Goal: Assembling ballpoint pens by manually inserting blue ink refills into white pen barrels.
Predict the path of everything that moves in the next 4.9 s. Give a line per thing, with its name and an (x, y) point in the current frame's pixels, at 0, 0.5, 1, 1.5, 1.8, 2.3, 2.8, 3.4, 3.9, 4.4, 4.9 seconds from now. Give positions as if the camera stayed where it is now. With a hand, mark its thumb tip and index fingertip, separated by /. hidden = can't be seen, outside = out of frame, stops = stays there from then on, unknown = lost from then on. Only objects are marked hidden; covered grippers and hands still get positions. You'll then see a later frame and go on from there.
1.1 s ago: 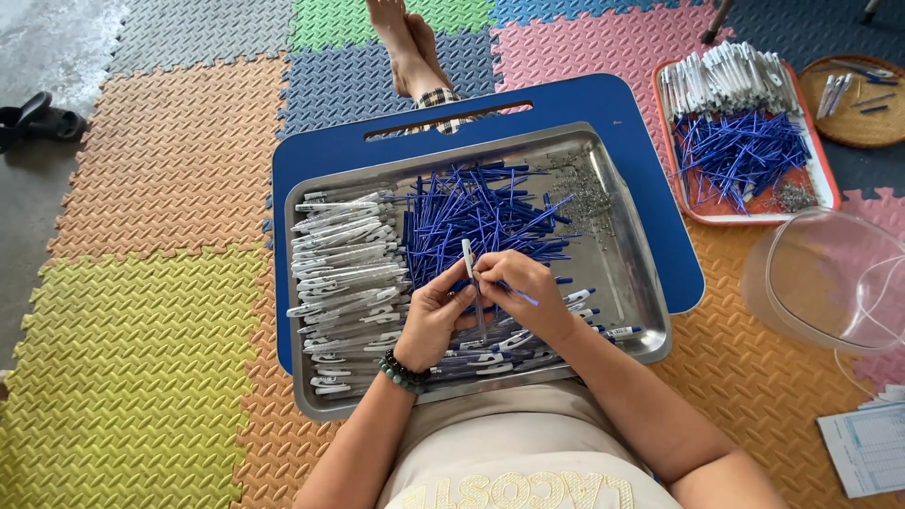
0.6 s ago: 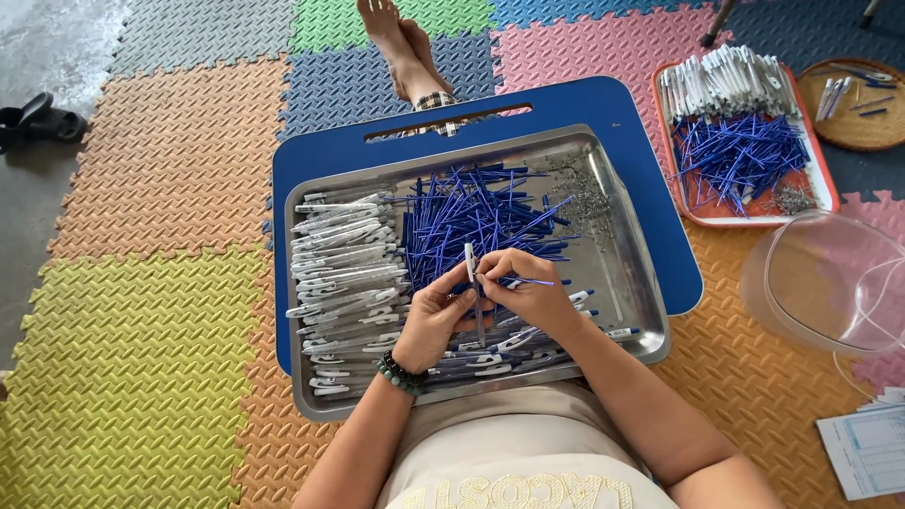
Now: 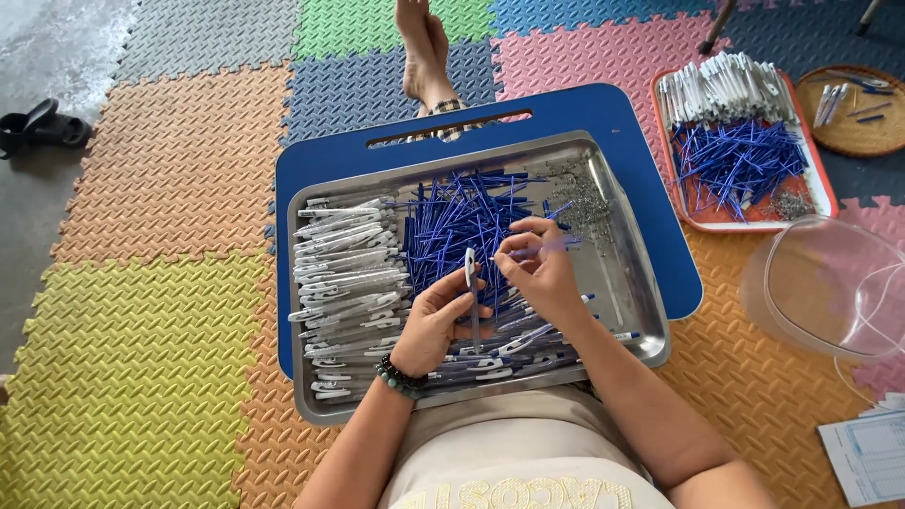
white pen barrel: (474, 298) (477, 300) (488, 322) (484, 330) (482, 325) (450, 314) (337, 293) hidden hidden hidden hidden
white pen barrel: hidden hidden hidden hidden hidden hidden hidden hidden (500, 283) (459, 274) (469, 293)
blue ink refill: hidden hidden (503, 268) (504, 263) (505, 245) (512, 251) (610, 168) hidden hidden hidden (517, 243)
left hand: (472, 296)/(474, 266) (476, 302)/(480, 270) (490, 320)/(498, 292) (486, 328)/(498, 291) (484, 313)/(492, 284) (461, 296)/(478, 290) (322, 278)/(318, 285) (388, 272)/(385, 268) (487, 309)/(479, 271) (429, 260)/(466, 260) (478, 294)/(463, 258)
right hand: (497, 259)/(516, 231) (500, 251)/(515, 221) (511, 241)/(504, 244) (544, 212)/(544, 213) (498, 246)/(489, 254) (515, 238)/(505, 247) (599, 176)/(598, 188) (568, 297)/(570, 294) (526, 294)/(522, 288) (479, 269)/(478, 259) (479, 262)/(484, 256)

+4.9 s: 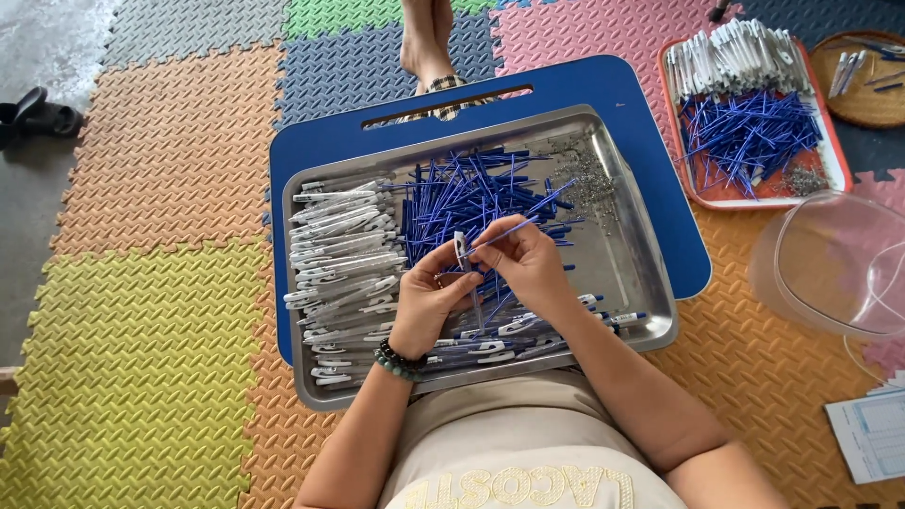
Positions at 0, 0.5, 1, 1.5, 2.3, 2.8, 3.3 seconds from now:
white pen barrel: (470, 277) (467, 272) (467, 273) (467, 272) (478, 314) (475, 323) (473, 323)
blue ink refill: (518, 225) (511, 236) (509, 258) (494, 279) hidden hidden hidden
blue ink refill: hidden hidden hidden hidden (491, 255) (487, 253) (484, 236)
left hand: (478, 278)/(463, 241) (473, 277)/(458, 240) (473, 276)/(458, 242) (474, 276)/(455, 243) (489, 315)/(487, 272) (484, 324)/(482, 272) (479, 315)/(478, 263)
right hand: (478, 245)/(484, 239) (476, 256)/(483, 248) (472, 263)/(481, 256) (468, 269)/(468, 270) (498, 222)/(491, 231) (533, 196)/(532, 205) (498, 227)/(486, 239)

